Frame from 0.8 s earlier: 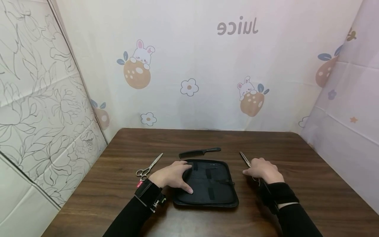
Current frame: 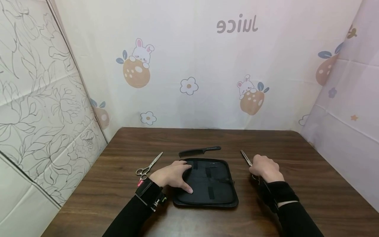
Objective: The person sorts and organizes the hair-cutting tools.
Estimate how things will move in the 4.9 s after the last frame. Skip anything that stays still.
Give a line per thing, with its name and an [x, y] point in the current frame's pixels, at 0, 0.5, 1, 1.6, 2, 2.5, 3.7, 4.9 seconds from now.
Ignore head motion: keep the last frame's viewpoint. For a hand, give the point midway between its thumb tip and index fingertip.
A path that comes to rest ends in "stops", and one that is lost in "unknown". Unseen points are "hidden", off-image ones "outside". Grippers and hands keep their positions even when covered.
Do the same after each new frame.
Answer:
silver thinning scissors: [249, 162] [248, 162] [247, 162] [244, 161] [242, 160] [238, 160] [227, 159] [219, 165]
right hand: [263, 171] [260, 171] [257, 172] [254, 170] [252, 169] [249, 168] [239, 167] [229, 172]

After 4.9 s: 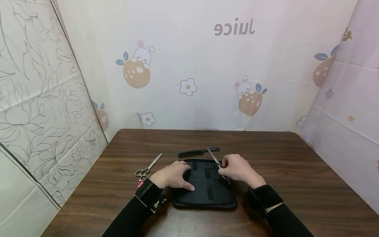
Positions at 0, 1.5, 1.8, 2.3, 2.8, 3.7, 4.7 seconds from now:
silver thinning scissors: [218, 163] [205, 157] [205, 159] [204, 161] [201, 160] stops
left hand: [198, 179] [203, 157] [205, 158] [206, 158] [205, 155] stops
right hand: [229, 170] [215, 165] [216, 167] [215, 170] [212, 170] [209, 169] [207, 168]

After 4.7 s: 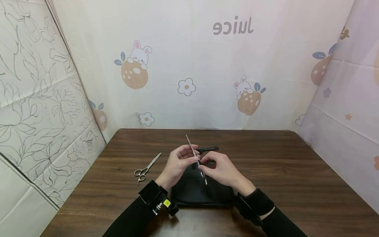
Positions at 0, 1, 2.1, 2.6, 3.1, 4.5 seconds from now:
silver thinning scissors: [196, 157] [195, 158] [192, 157] [190, 156] [188, 154] [183, 147]
left hand: [203, 153] [202, 151] [200, 151] [199, 150] [197, 149] [189, 147]
right hand: [205, 167] [216, 169] [218, 181] stops

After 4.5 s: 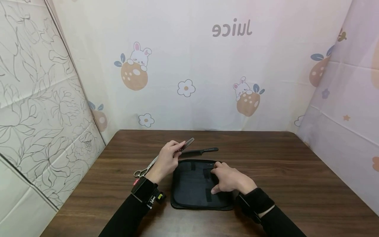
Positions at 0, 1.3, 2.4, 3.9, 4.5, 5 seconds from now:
silver thinning scissors: [182, 148] [182, 154] [180, 162] [181, 166] stops
left hand: [188, 148] [184, 154] [181, 165] [183, 169] stops

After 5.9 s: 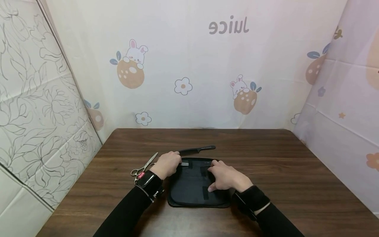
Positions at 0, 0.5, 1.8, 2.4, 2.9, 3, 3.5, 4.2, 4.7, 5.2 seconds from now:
silver thinning scissors: [182, 164] [183, 164] [187, 163] [189, 163] [193, 163] [193, 163] [191, 163] [180, 163] stops
left hand: [183, 167] [184, 167] [189, 166] [189, 167] [190, 166] [191, 166] [190, 167] [182, 166] stops

